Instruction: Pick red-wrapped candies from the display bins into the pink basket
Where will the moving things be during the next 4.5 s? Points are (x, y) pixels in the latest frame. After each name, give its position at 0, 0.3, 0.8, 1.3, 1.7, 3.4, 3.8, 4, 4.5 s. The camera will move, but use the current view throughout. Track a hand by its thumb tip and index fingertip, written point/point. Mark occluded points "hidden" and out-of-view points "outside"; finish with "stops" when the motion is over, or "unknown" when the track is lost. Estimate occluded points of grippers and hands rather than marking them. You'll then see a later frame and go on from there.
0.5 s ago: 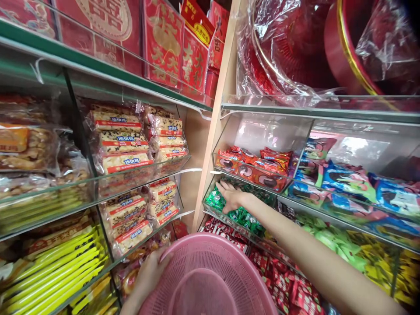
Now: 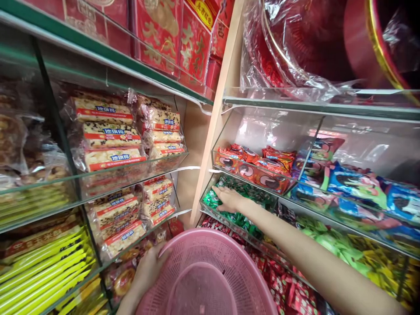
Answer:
pink plastic basket: (205, 282) (205, 284) (204, 283) (203, 283) (204, 283) (204, 272) (205, 268) stops
green-wrapped candy: hidden hidden hidden (220, 186) (209, 212) hidden hidden hidden hidden
right hand: (219, 209)/(212, 188) (216, 209)/(212, 192) (216, 203)/(212, 197) (224, 190)/(220, 187) (213, 218)/(207, 214) (203, 272)/(195, 245) (217, 204)/(218, 188) (211, 209)/(215, 190) (218, 204)/(216, 195)

